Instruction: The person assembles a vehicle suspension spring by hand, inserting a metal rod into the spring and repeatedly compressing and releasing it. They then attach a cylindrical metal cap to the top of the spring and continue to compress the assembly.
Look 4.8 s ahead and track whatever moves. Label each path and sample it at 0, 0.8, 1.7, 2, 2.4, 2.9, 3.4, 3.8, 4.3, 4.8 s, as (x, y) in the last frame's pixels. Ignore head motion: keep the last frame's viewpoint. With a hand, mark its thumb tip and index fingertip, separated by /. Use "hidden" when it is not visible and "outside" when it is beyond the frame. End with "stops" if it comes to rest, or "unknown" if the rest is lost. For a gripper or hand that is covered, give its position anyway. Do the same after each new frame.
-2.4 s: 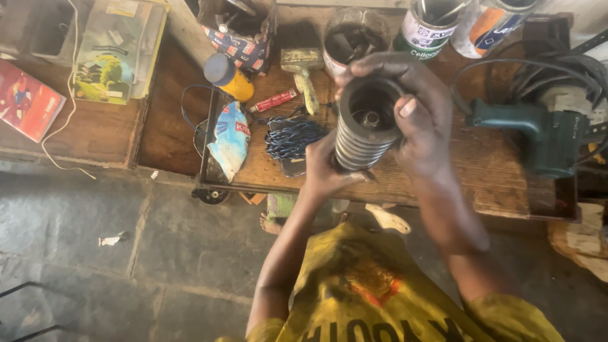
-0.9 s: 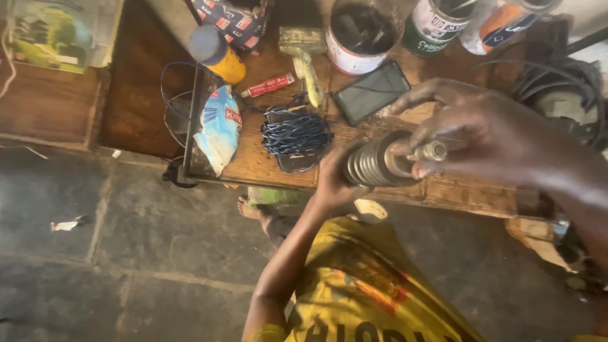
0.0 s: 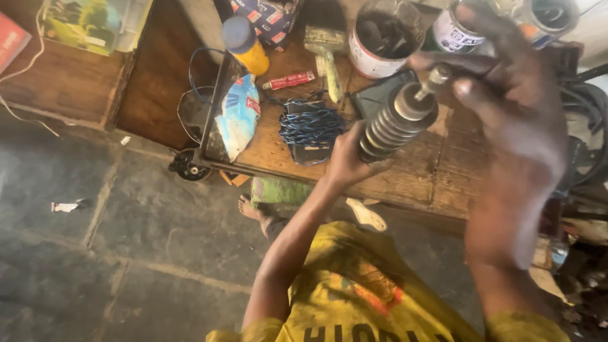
steel coil spring: (391, 125) (384, 128) (379, 136) (381, 136) (384, 140) (380, 130) (377, 124) (376, 121) (379, 118) (384, 120)
metal strut tube with rod: (386, 132) (380, 133) (376, 140) (376, 141) (380, 143) (376, 135) (373, 130) (372, 127) (375, 124) (379, 126)
small cylindrical metal cap nut: (438, 76) (435, 78) (442, 102) (436, 111) (448, 122) (433, 103) (425, 90) (429, 87) (428, 85) (432, 90)
left hand: (392, 159)/(376, 120) (390, 159)/(373, 120) (387, 163)/(373, 119) (387, 162)/(374, 120) (390, 165)/(378, 124) (388, 158)/(373, 115) stops
right hand: (450, 87)/(464, 24) (441, 90)/(454, 38) (445, 112)/(438, 45) (440, 105)/(438, 54) (451, 118)/(435, 74) (421, 107)/(439, 62) (408, 96)/(435, 40) (419, 107)/(414, 71) (435, 99)/(427, 68) (437, 106)/(423, 84)

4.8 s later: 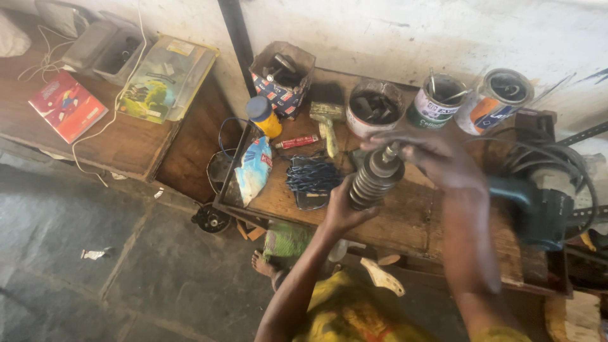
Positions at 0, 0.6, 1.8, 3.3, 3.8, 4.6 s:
steel coil spring: (374, 179) (375, 179) (386, 185) stops
metal strut tube with rod: (371, 183) (372, 183) (382, 189) stops
small cylindrical metal cap nut: (393, 149) (397, 153) (411, 165) (410, 162) (404, 162) (403, 167)
right hand: (398, 161)/(387, 146) (390, 163)/(393, 145) (411, 170)/(412, 159) (410, 175)/(404, 152) (412, 174)/(406, 148) (417, 178)/(402, 154)

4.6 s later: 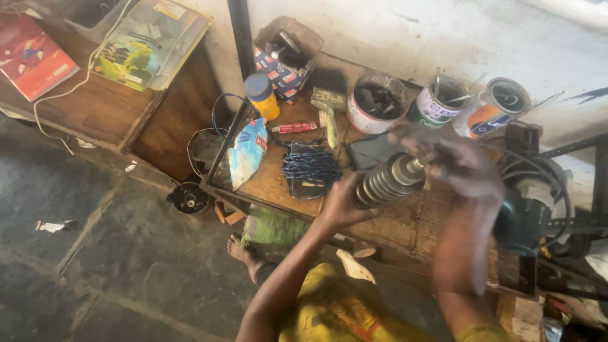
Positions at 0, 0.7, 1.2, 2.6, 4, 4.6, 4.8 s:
steel coil spring: (387, 181) (366, 165) (372, 176) (376, 189) (367, 180) (351, 192) (361, 184)
metal strut tube with rod: (382, 184) (363, 171) (368, 180) (372, 191) (364, 184) (350, 194) (358, 188)
small cylindrical metal cap nut: (419, 163) (387, 124) (400, 145) (413, 170) (394, 149) (356, 176) (378, 163)
left hand: (380, 209)/(371, 169) (371, 194)/(356, 154) (378, 199)/(362, 166) (379, 209)/(368, 171) (375, 199)/(361, 167) (363, 210)/(348, 174) (367, 204)/(353, 172)
right hand: (431, 176)/(421, 151) (407, 142)/(386, 109) (390, 156)/(384, 146) (400, 181)/(405, 162) (396, 165)/(423, 140) (410, 224)/(416, 212) (407, 215)/(408, 209)

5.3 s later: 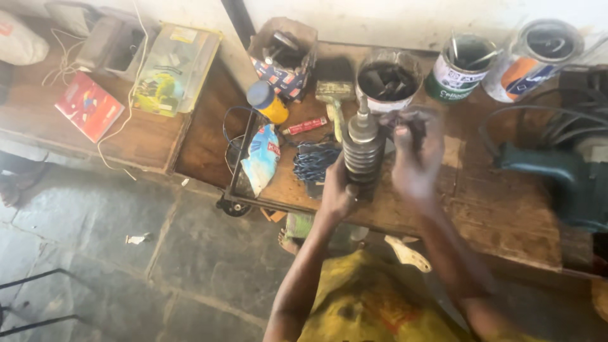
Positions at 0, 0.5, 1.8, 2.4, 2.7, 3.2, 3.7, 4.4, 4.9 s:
steel coil spring: (362, 154) (342, 170) (385, 179) (380, 189) (377, 174) (373, 179) (374, 182) (370, 180) (384, 193)
metal strut tube with rod: (362, 161) (342, 170) (385, 179) (380, 189) (377, 174) (373, 179) (374, 182) (370, 180) (384, 193)
small cylindrical metal cap nut: (364, 105) (319, 118) (393, 157) (384, 186) (384, 157) (380, 161) (378, 164) (372, 161) (399, 184)
left hand: (356, 184)/(365, 145) (327, 132)/(336, 120) (392, 173)/(393, 153) (390, 183)/(394, 169) (385, 168)/(390, 153) (380, 172)/(384, 152) (376, 178)/(380, 159) (375, 172)/(382, 159) (391, 194)/(401, 174)
right hand: (398, 125)/(403, 113) (364, 146)/(365, 136) (458, 172)/(444, 139) (397, 211)/(380, 140) (443, 210)/(454, 145) (413, 218)/(441, 145) (374, 205)/(412, 138) (329, 271)/(332, 223) (401, 202)/(410, 169)

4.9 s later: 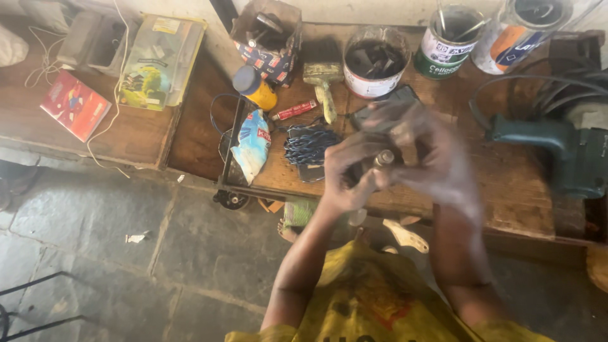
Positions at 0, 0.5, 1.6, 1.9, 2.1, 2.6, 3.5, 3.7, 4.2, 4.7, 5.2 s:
steel coil spring: (373, 171) (377, 174) (374, 165) (372, 165) (376, 162) (378, 160) (379, 146) (392, 143) (410, 136) (477, 92) (439, 114)
metal strut tube with rod: (373, 171) (377, 174) (374, 165) (372, 165) (376, 162) (378, 160) (373, 167) (378, 167) (381, 179) (390, 176) (390, 178)
small cylindrical metal cap nut: (385, 158) (388, 160) (384, 150) (387, 147) (389, 147) (393, 143) (402, 102) (421, 93) hidden hidden hidden
left hand: (380, 171)/(389, 151) (386, 174)/(390, 145) (384, 168)/(387, 139) (381, 166)/(384, 143) (384, 168)/(387, 141) (390, 169)/(392, 139) (385, 190)/(364, 166) (385, 184)/(349, 152) (384, 192)/(358, 166) stops
right hand: (388, 176)/(394, 141) (388, 169)/(366, 156) (383, 161)/(395, 120) (377, 153)/(370, 142) (391, 165)/(377, 135) (390, 151)/(378, 142) (357, 187)/(370, 125) (369, 161)/(393, 127) (392, 164)/(420, 113) (457, 129)/(486, 53) (425, 130)/(457, 76)

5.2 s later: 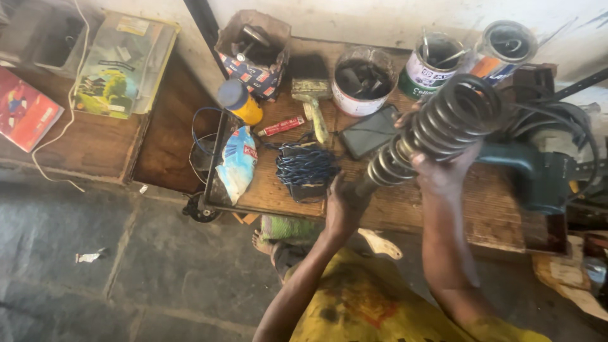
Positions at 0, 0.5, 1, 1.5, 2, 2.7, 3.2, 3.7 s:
steel coil spring: (435, 131) (457, 109) (462, 123) (476, 125) (442, 151) (372, 173) (362, 176) (360, 188)
metal strut tube with rod: (367, 185) (374, 184) (370, 189) (375, 190) (364, 196) (356, 189) (354, 190) (354, 200)
small cylindrical metal cap nut: hidden hidden hidden hidden hidden (397, 142) (380, 136) (379, 151)
left hand: (366, 199)/(338, 172) (370, 196)/(352, 175) (367, 200)/(365, 185) (369, 203)/(362, 193) (366, 212)/(341, 168) (335, 206)/(334, 168) (339, 205)/(347, 174) (349, 207)/(351, 188)
right hand: (422, 146)/(451, 96) (445, 123)/(475, 71) (445, 139)/(479, 75) (464, 144)/(509, 74) (430, 164)/(460, 103) (357, 191)/(368, 138) (398, 151)/(394, 124) (373, 168)/(373, 150)

